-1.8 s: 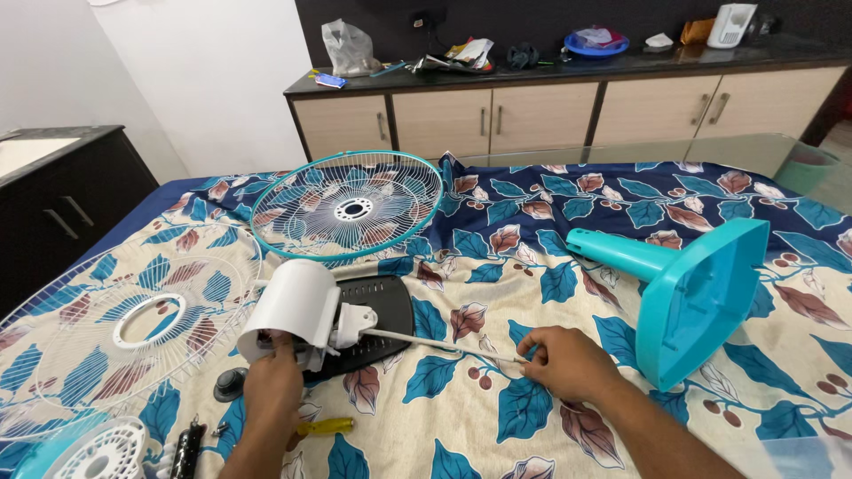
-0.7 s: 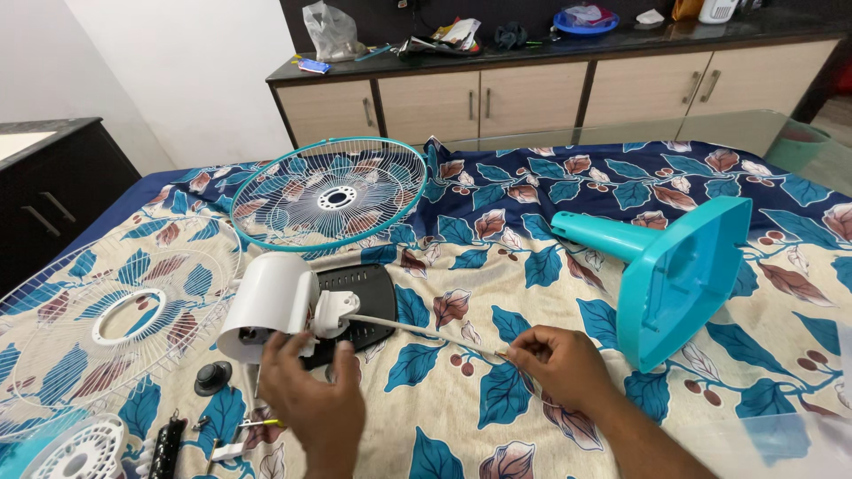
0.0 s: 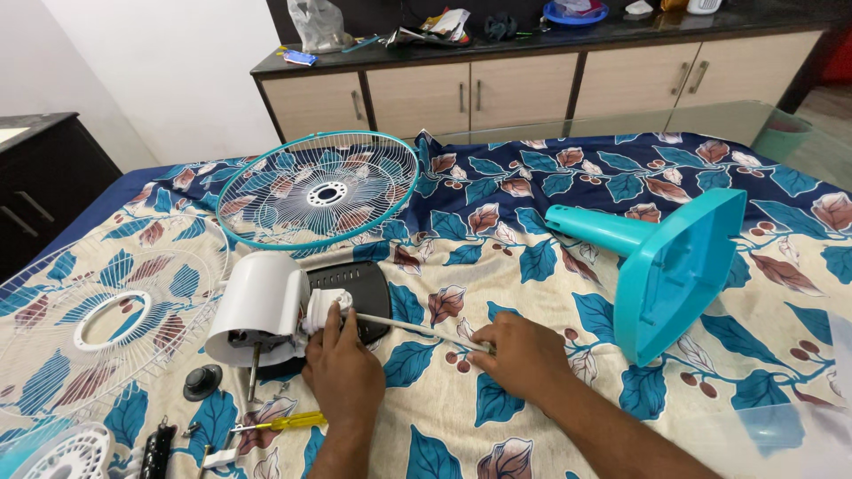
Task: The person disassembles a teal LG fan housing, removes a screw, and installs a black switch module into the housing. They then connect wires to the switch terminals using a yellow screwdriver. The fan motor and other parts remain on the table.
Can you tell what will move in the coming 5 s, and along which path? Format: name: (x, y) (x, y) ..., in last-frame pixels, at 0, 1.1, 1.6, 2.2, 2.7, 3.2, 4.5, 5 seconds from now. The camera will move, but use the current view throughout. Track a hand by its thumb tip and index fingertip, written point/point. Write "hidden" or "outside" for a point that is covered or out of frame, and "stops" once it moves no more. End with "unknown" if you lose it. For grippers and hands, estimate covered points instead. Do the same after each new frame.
teal LG fan base housing: (660, 262) (660, 262) (660, 262) (660, 262) (660, 262) (662, 249) (611, 266) (622, 259)
white motor cable: (423, 331) (425, 344) (439, 350) (409, 353) (384, 375) (352, 382) (340, 390) (341, 385)
left hand: (357, 346)/(351, 313) (355, 347)/(342, 311) (357, 345)/(342, 313) (510, 415)/(517, 379) (508, 396)/(497, 393) (446, 352)/(440, 353) (433, 344)/(430, 346) (422, 348)/(423, 336)
right hand: (471, 360)/(476, 341) (497, 374)/(508, 375) (526, 386)/(528, 391) (525, 403)/(529, 391) (520, 392)/(511, 392) (614, 306)/(660, 268) (543, 357)/(594, 319) (549, 300)/(539, 301)

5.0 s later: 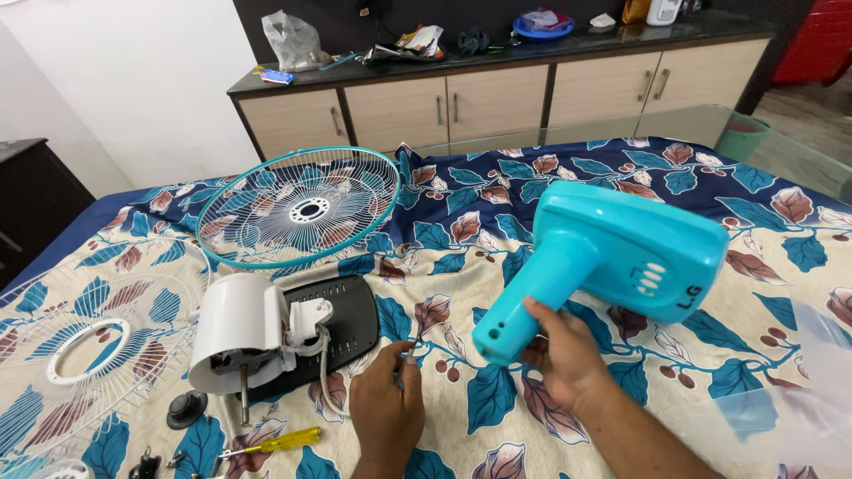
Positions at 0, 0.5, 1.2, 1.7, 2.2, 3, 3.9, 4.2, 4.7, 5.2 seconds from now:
teal LG fan base housing: (599, 259) (617, 246) (617, 253) (605, 262) (598, 260) stops
white motor cable: (329, 399) (341, 391) (339, 389) (344, 394) (379, 380) (381, 373) (373, 364) (384, 374) (384, 385) (386, 392)
left hand: (409, 357)/(410, 345) (429, 367)/(430, 352) (442, 338)/(437, 331) (440, 366)/(437, 369) (483, 387)/(484, 377) (473, 370)/(468, 371) (447, 357)/(446, 349) (468, 372)/(465, 367) (471, 367)/(469, 363) (484, 359)/(449, 322)
right hand: (531, 303)/(523, 305) (594, 245)/(561, 266) (554, 265)/(531, 280) (535, 295)/(512, 303) (539, 302)/(508, 307) (541, 302)/(511, 308) (534, 313)/(513, 308) (533, 315)/(515, 311) (532, 320)/(517, 313) (520, 320)/(504, 312)

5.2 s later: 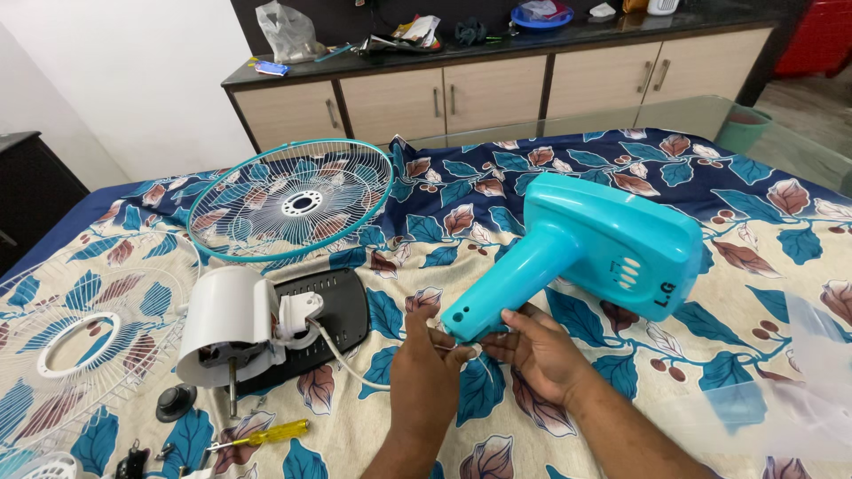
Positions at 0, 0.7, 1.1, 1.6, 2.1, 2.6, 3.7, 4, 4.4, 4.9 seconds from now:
teal LG fan base housing: (583, 253) (572, 263) (572, 263) (572, 263) (572, 263) (572, 263) (572, 264) (572, 265) (569, 265) (563, 253)
yellow screwdriver: (265, 435) (265, 435) (289, 434) (387, 434) (547, 369) (537, 352) (514, 349) (512, 348) (512, 346) (522, 322)
white motor cable: (370, 383) (342, 381) (358, 395) (358, 395) (358, 395) (358, 383) (363, 376) (340, 364) (336, 361) (353, 347)
left hand: (470, 350)/(436, 314) (449, 371)/(419, 327) (293, 451)/(296, 421) (377, 449)/(396, 434) (454, 375)/(432, 342) (452, 360)/(428, 320) (467, 376)/(398, 310) (423, 385)/(421, 378) (425, 360)/(425, 364) (448, 356)/(440, 353)
right hand: (508, 312)/(493, 304) (509, 337)/(529, 322) outside/(373, 448) (405, 409)/(388, 422) (538, 340)/(537, 351) (521, 322)/(523, 328) (502, 304)/(501, 313) (503, 303)/(499, 314) (502, 301)/(498, 313) (507, 282)/(507, 305)

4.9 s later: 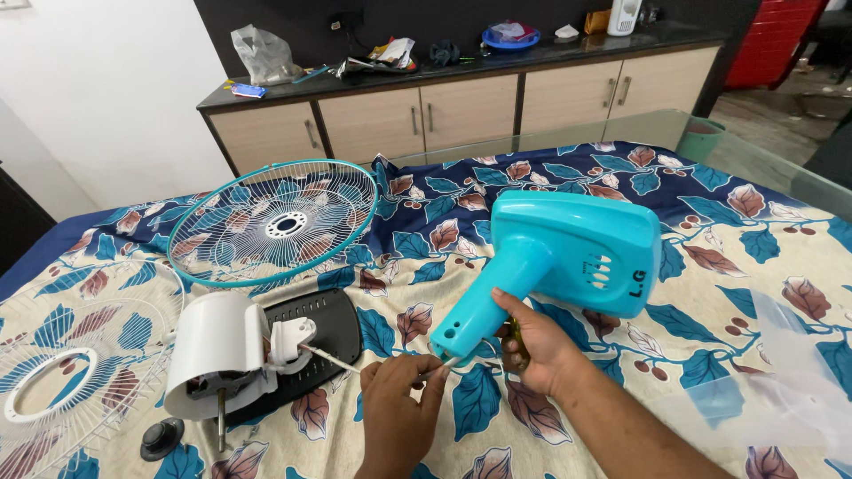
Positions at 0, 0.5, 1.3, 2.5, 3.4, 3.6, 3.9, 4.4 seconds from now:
teal LG fan base housing: (554, 263) (460, 236) (364, 255) (382, 259) (391, 265) (383, 262) (385, 263) (390, 264)
yellow screwdriver: (515, 333) (471, 281) (451, 344) (447, 414) (442, 398) (441, 408) (464, 393) (464, 363)
white motor cable: (353, 369) (328, 384) (319, 401) (332, 409) stops
left hand: (448, 371)/(439, 368) (418, 367)/(411, 381) (388, 370)/(389, 378) (428, 390)/(414, 381) (441, 420)/(425, 407) (431, 399)/(417, 409) (431, 393)/(415, 402) (430, 393)/(415, 397)
right hand: (499, 294)/(500, 317) (442, 280)/(443, 294) (449, 349)/(444, 338) (452, 438)/(447, 422) (443, 381)/(433, 389) (445, 402)/(436, 408) (461, 400)/(458, 383) (459, 374)/(459, 360)

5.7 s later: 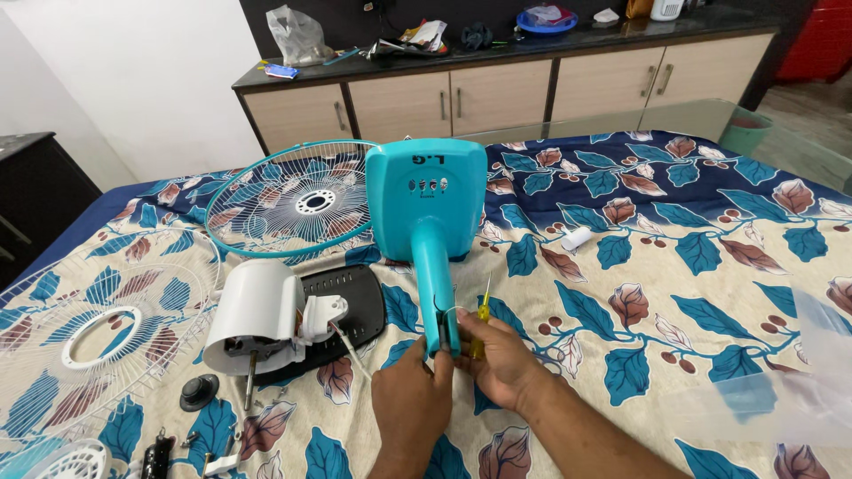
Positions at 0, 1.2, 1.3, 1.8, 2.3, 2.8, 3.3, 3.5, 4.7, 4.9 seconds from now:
yellow screwdriver: (482, 319) (488, 311) (488, 310) (489, 309) (486, 311) (482, 311) (483, 313) (487, 313) (505, 313) (495, 326)
left hand: (444, 351)/(432, 339) (452, 344)/(445, 328) (449, 339)/(448, 333) (449, 340)/(444, 351) (455, 343)/(446, 352) (446, 343)/(441, 369) (455, 343)/(439, 340) (451, 360)/(434, 332) (449, 354)/(417, 314) (459, 360)/(422, 311)
right hand: (464, 312)/(454, 321) (465, 316)/(468, 322) (468, 318)/(471, 324) (466, 316)/(471, 323) (461, 329)/(462, 321) (457, 334)/(467, 328) (460, 330)/(470, 328) (462, 332)/(472, 328) (506, 326)/(520, 322) (506, 347)/(509, 314)

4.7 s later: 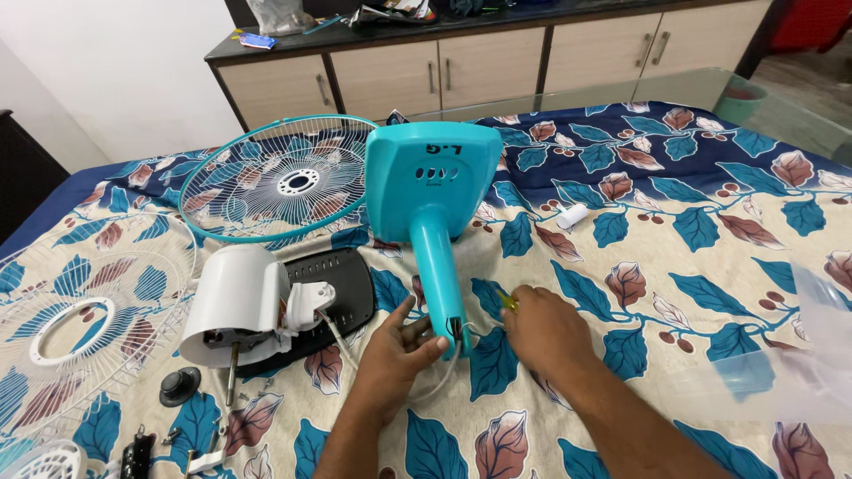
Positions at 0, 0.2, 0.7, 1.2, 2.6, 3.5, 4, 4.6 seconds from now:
teal LG fan base housing: (431, 209) (430, 210) (424, 213) (422, 215) stops
yellow screwdriver: (503, 298) (493, 312) stops
white motor cable: (354, 366) (355, 367) (362, 367) (366, 372) (363, 372) (368, 373) stops
left hand: (445, 342)/(411, 300) (456, 349)/(415, 298) (457, 342)/(423, 300) (469, 360)/(423, 288) (462, 357)/(423, 293) (451, 322)/(425, 305) stops
right hand: (504, 311)/(518, 306) (504, 333)/(507, 299) (459, 345)/(464, 326) (465, 342)/(469, 344) (477, 331)/(467, 318) (461, 357)/(461, 348) (468, 329)/(468, 320) (460, 341)/(470, 341)

